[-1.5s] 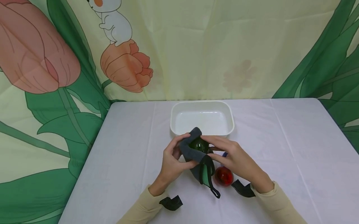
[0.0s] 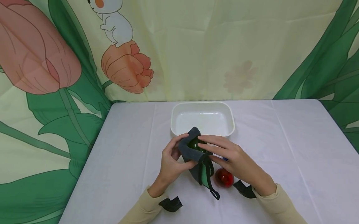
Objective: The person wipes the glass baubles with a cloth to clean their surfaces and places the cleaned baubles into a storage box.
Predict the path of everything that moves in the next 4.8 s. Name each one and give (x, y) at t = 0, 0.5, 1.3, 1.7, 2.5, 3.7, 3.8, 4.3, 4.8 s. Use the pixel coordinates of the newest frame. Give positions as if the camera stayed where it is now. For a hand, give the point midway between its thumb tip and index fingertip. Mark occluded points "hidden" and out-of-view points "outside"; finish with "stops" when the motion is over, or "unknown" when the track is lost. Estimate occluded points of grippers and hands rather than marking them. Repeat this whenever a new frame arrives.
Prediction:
gray and green cleaning cloth: (195, 157) (196, 158) (195, 157) (195, 158) (189, 159) (182, 161) (182, 161) (180, 162) (178, 162)
green glass bauble: (197, 146) (200, 147) (200, 146) (202, 147) (204, 146) (201, 131) (200, 129) (197, 125) (195, 123)
left hand: (194, 148) (196, 150) (194, 147) (194, 149) (186, 149) (178, 152) (178, 152) (176, 154) (174, 154)
right hand: (206, 153) (208, 150) (206, 150) (206, 148) (207, 147) (204, 132) (203, 130) (198, 125) (195, 123)

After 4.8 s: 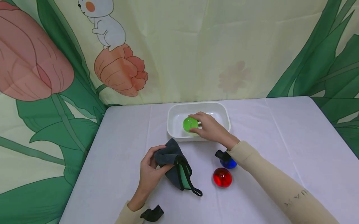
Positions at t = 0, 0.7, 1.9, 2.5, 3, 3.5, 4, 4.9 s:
green glass bauble: (191, 124) (190, 127) (182, 132) stops
blue glass bauble: (228, 161) (228, 161) (228, 161) (228, 161) (228, 161) (228, 161) (231, 160) (222, 148)
right hand: (191, 124) (190, 126) (199, 126) (214, 141) (223, 153) (226, 159) (228, 160) (219, 150)

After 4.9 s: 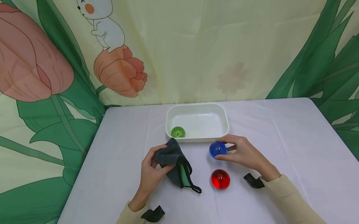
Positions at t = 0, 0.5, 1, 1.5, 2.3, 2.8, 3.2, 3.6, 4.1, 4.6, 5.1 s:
gray and green cleaning cloth: (176, 163) (180, 162) (186, 162) (188, 160) (193, 161) (193, 161) (192, 159) (190, 156) (190, 155) (192, 158) (194, 158)
blue glass bauble: (218, 150) (211, 148) (202, 149) (197, 149) (195, 146) (194, 146) (194, 145) (192, 143) (194, 142) (196, 144) (199, 144)
left hand: (172, 155) (177, 154) (183, 154) (187, 154) (191, 152) (191, 148) (191, 147) (185, 148) (188, 145) (192, 145) (188, 143)
right hand: (218, 152) (211, 150) (202, 149) (197, 149) (194, 147) (194, 146) (194, 144) (195, 140) (200, 145) (202, 147) (205, 146)

